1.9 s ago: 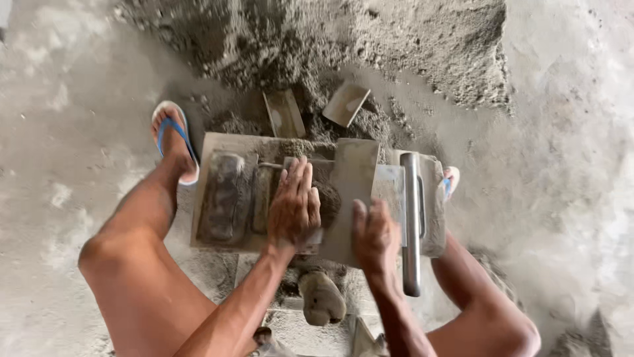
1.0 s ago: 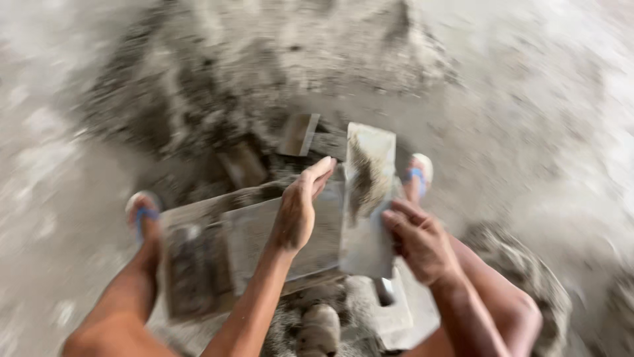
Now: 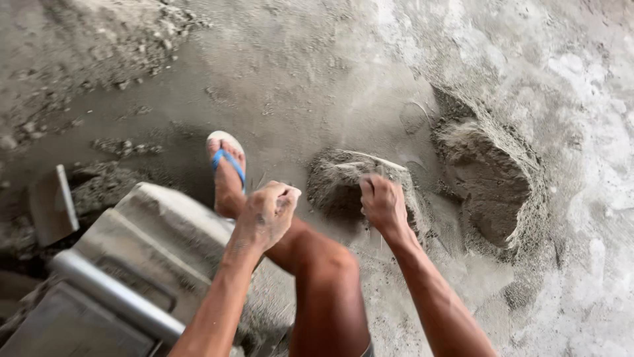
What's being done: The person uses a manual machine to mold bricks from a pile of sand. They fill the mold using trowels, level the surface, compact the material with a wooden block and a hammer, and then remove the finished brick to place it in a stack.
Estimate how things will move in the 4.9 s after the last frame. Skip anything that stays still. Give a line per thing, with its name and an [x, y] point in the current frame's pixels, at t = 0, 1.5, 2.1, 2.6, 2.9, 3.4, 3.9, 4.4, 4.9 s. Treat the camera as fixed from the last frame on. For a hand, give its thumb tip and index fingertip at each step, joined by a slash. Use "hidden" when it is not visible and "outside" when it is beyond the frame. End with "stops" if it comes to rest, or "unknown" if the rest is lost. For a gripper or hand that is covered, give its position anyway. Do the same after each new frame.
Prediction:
steel tamping rod: [121, 297] [115, 335] [121, 329] outside outside outside outside outside outside
wooden press block with plate: hidden outside [81, 353] [76, 350] outside outside outside outside outside
left hand: [291, 199]/[295, 204] outside outside outside/[40, 347] outside outside outside outside outside
right hand: [359, 191]/[358, 194] [147, 308]/[163, 309] [142, 301]/[162, 285] [79, 355]/[108, 311] outside outside outside outside outside

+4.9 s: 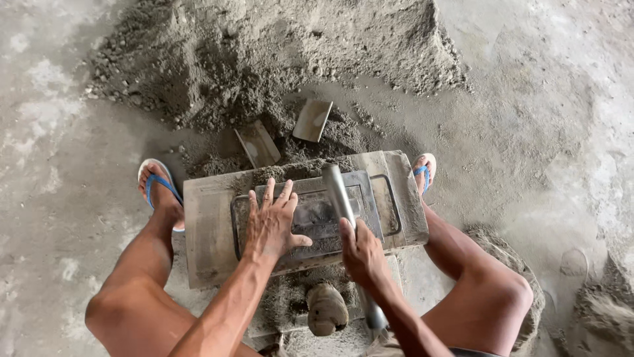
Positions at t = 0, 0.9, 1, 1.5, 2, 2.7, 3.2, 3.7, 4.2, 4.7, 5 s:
steel tamping rod: [353, 244] [341, 247] [343, 247] [418, 206] [398, 185] [403, 194] stops
wooden press block with plate: [312, 213] [316, 211] [315, 209] [319, 205] [319, 205] [344, 320] [345, 318] [345, 318] [354, 321] [328, 291] [219, 232]
metal brick mold with handles: [315, 218] [315, 218] [315, 218] [315, 218] [316, 210] [340, 322] [331, 301] [325, 288] stops
left hand: [311, 249]/[294, 201] [315, 252]/[292, 198] [312, 250]/[292, 196] [244, 194]/[232, 196] [241, 197]/[240, 212] [269, 267]/[271, 282] [264, 300]/[271, 306] [271, 297]/[270, 307] [369, 352]/[354, 314] [336, 312]/[319, 283] [240, 238]/[211, 231]
right hand: [342, 221]/[341, 243] [334, 233]/[335, 248] [335, 243]/[337, 252] [407, 195]/[413, 211] [398, 190]/[406, 185] [424, 288]/[416, 291] [397, 277]/[396, 287] [412, 275]/[403, 271] [404, 338]/[399, 305] [363, 301]/[357, 264] [243, 220]/[226, 192]

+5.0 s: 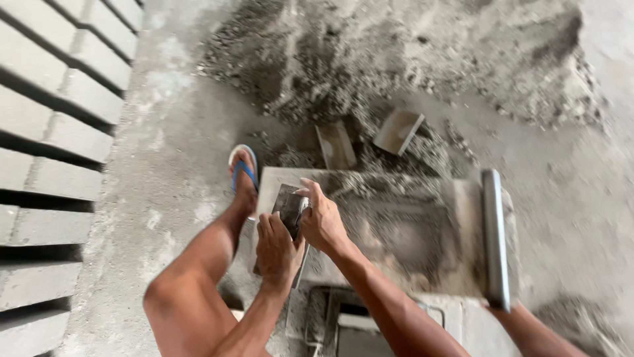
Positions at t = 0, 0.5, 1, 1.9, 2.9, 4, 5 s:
wooden press block with plate: [287, 223] [277, 215] [300, 218] stops
freshly molded gray brick: [374, 335] [374, 335] [384, 352] hidden hidden hidden outside
left hand: [305, 235]/[280, 221] [303, 230]/[280, 225] [319, 301]/[338, 317] unknown
right hand: [314, 218]/[304, 186] [365, 242]/[359, 214] [445, 342]/[434, 345] unknown

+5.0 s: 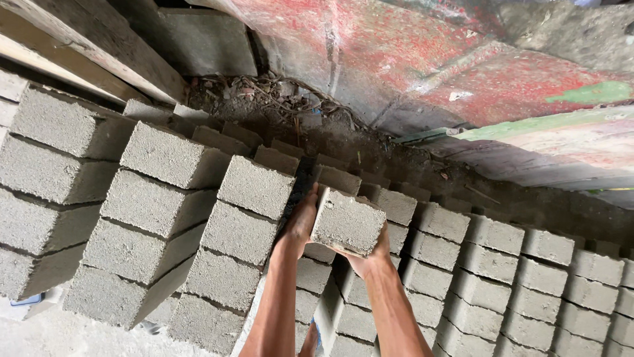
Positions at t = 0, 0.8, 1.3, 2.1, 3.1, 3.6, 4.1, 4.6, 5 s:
freshly molded gray brick: [348, 224] [339, 203] [339, 203] hidden hidden hidden hidden hidden hidden
left hand: [316, 203]/[315, 196] outside outside outside outside outside outside outside outside
right hand: [377, 227]/[368, 219] outside outside outside outside outside outside outside outside

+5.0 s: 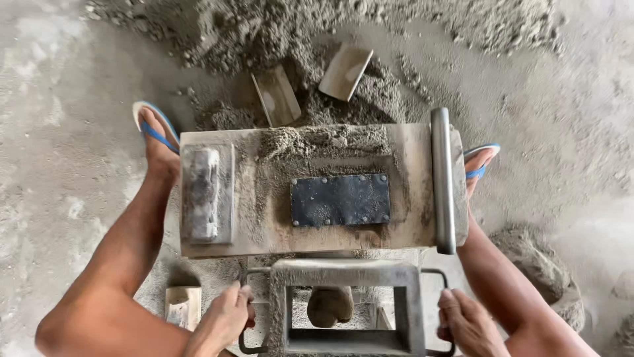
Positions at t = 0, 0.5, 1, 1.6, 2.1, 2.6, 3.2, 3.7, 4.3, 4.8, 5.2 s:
metal brick mold with handles: [346, 312] [343, 202] [329, 196] stops
curved hand scoop trowel: [276, 96] [276, 96] [276, 96] [274, 56] [238, 71] [168, 149] [259, 90] [245, 107] [247, 44] [266, 73] [293, 91]
curved hand scoop trowel: [346, 71] [346, 71] [346, 71] [405, 58] [309, 65] [199, 89] [334, 73] [316, 96] [344, 63] [397, 82] [375, 86]
left hand: [248, 289]/[248, 299] [239, 187]/[247, 196] [225, 89]/[222, 97] [266, 63]/[263, 65] [232, 84]/[234, 94] [122, 97]/[129, 113] [250, 111]/[251, 108] [252, 122]/[254, 129] [246, 59]/[259, 84] [272, 112]/[272, 102] [281, 125]/[279, 112]
right hand: [442, 292]/[441, 319] [439, 181]/[426, 195] [370, 60]/[376, 67] [417, 60]/[415, 59] [319, 77]/[317, 75] [203, 85]/[198, 88] [344, 80]/[339, 76] [327, 112]/[333, 115] [348, 88]/[346, 87] [392, 110]/[391, 101] [401, 126]/[391, 116]

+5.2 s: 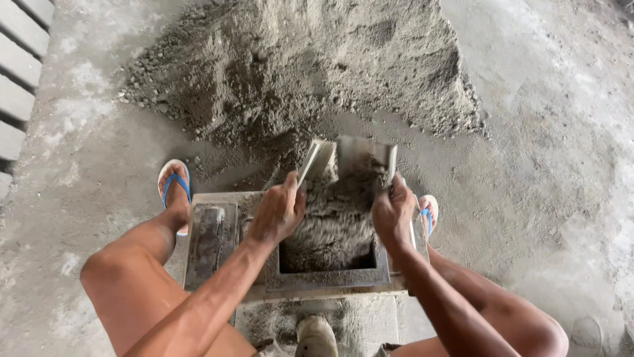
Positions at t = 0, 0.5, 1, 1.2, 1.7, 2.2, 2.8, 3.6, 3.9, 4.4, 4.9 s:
curved hand scoop trowel: [312, 171] [324, 212] [272, 167] [260, 190] [280, 191] [302, 220] [332, 227] [294, 207] [322, 222] [234, 245] [271, 143]
curved hand scoop trowel: [369, 169] [370, 287] [334, 183] [317, 187] [319, 209] [354, 222] [332, 261] [370, 261] [330, 257] [416, 250] [332, 135]
left hand: [302, 194]/[300, 184] [300, 221]/[327, 210] [273, 193]/[267, 185] [262, 209]/[254, 203] [284, 231]/[273, 216] [302, 263]/[297, 244] [306, 239]/[328, 238] [283, 236]/[287, 221] [292, 234]/[322, 218] [233, 269]/[225, 273] [263, 155]/[260, 161]
right hand: [388, 196]/[380, 189] [388, 283]/[371, 283] [349, 184]/[342, 180] [327, 189]/[320, 185] [342, 212]/[325, 208] [378, 247]/[372, 221] [363, 264]/[354, 261] [407, 273]/[387, 258] [361, 252]/[357, 257] [418, 269]/[415, 277] [379, 149]/[380, 157]

